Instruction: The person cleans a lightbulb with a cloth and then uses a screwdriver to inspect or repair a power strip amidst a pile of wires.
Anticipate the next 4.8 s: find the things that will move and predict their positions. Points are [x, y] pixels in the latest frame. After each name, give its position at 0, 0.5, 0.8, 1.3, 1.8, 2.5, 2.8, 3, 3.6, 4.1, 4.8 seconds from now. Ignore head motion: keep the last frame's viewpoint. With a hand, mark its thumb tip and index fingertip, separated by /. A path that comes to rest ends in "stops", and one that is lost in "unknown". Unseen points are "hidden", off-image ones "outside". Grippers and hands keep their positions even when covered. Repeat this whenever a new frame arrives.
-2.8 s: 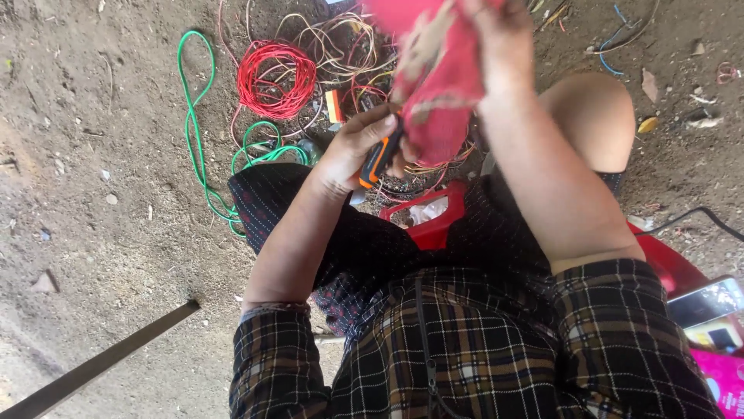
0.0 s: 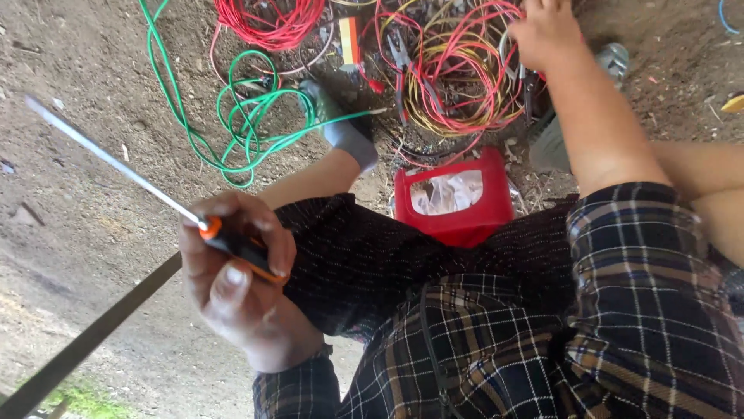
orange and black screwdriver: [209, 227] [209, 275] [190, 298] [157, 328] [115, 308] [158, 355] [243, 309] [277, 280] [365, 266] [492, 247] [564, 206]
yellow and orange power strip: [350, 41] [350, 41] [350, 41] [350, 41] [353, 45] [393, 8] [398, 41] [402, 67] [420, 181] [452, 169] [419, 144]
left hand: [237, 267]/[228, 209] [230, 295]/[213, 268] [200, 313]/[205, 271] [163, 362]/[173, 307] [132, 351]/[151, 308] [184, 383]/[185, 333] [249, 319]/[251, 277] [266, 271]/[270, 253] [349, 311]/[364, 272] [444, 330]/[425, 231] [397, 284]/[415, 196]

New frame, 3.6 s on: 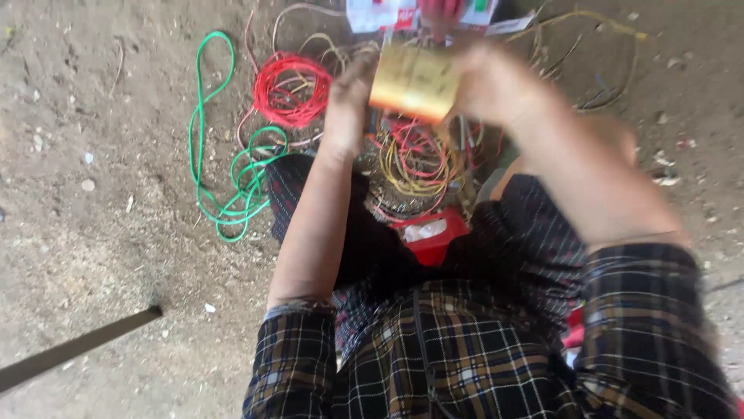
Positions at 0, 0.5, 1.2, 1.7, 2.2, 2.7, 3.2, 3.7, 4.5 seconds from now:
orange and black screwdriver: [394, 35] outside outside outside [451, 34] [430, 54] [429, 46] [420, 53] [423, 44]
yellow and orange power strip: [415, 81] [435, 59] [415, 52] [362, 51] [348, 78] [348, 81] [351, 82] [349, 82] [340, 83]
left hand: [381, 75]/[389, 64] [439, 89]/[426, 21] [412, 47]/[421, 4] [328, 41]/[356, 13] [294, 56]/[351, 48] [312, 59]/[336, 50] [307, 58]/[344, 53] [300, 56]/[337, 43] [303, 62]/[316, 51]
right hand: [457, 68]/[427, 28] [469, 30]/[441, 37] [420, 50]/[410, 60] [515, 3]/outside [492, 32]/[504, 1] [477, 54]/[483, 16] [476, 48]/[481, 11] [473, 56]/[470, 27] [467, 27]/[469, 22]

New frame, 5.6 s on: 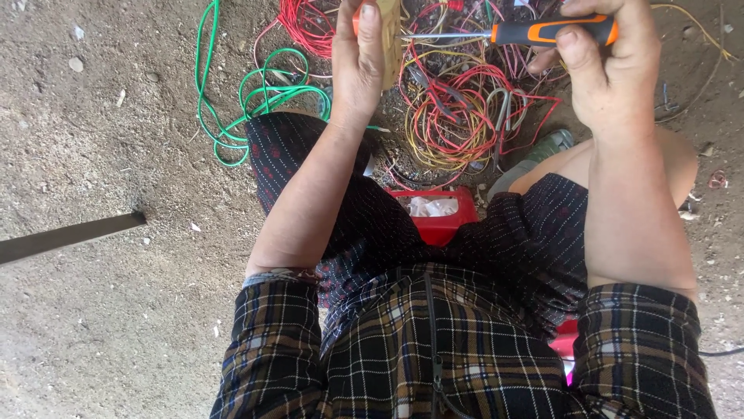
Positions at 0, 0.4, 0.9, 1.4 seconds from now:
left hand: [370, 10]/outside [364, 9]/outside outside/[379, 10] outside/[371, 3]
right hand: [569, 33]/[575, 16] [566, 38]/[568, 21] [533, 54]/[543, 28] [552, 17]/[558, 3]

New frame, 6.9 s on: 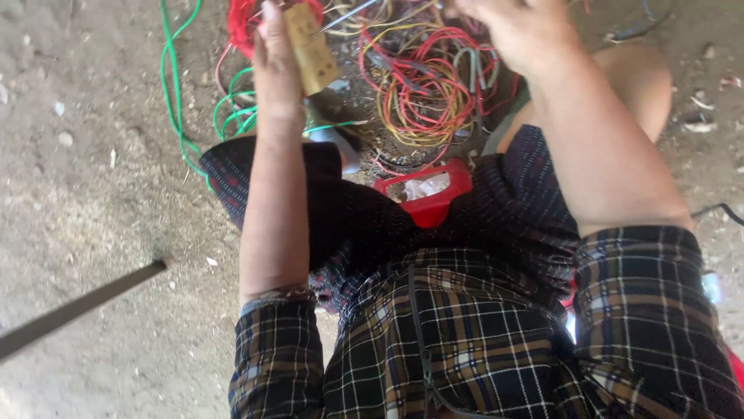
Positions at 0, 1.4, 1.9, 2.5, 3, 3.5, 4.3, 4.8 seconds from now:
orange and black screwdriver: [355, 12] hidden [392, 12] [402, 15] [400, 16] [402, 22] outside outside
yellow and orange power strip: [308, 49] [311, 54] [309, 55] [314, 58] [304, 54] [311, 55] [291, 55] [294, 56]
left hand: [266, 10]/[298, 24] [267, 22]/[298, 18] [266, 24]/[300, 25] [277, 19]/[274, 29] [267, 19]/[296, 23] [277, 19]/[299, 27] [229, 20]/[301, 18] [228, 21]/[307, 16]

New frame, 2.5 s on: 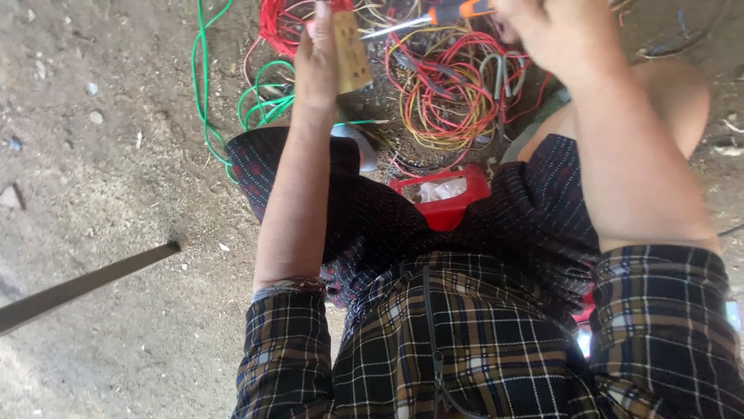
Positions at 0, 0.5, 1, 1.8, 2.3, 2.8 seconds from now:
orange and black screwdriver: [442, 14] [441, 14] [443, 20] outside outside [463, 1]
yellow and orange power strip: [350, 51] [341, 46] [348, 47] [331, 46] [334, 47] [341, 43]
left hand: [320, 9]/[311, 19] [311, 8]/[334, 14] [321, 9]/[337, 19] [277, 7]/[343, 10] [276, 8]/[349, 8] [296, 12]/[338, 2]
right hand: outside/[513, 27] [479, 22]/[476, 12] [482, 3]/[494, 40] outside outside outside

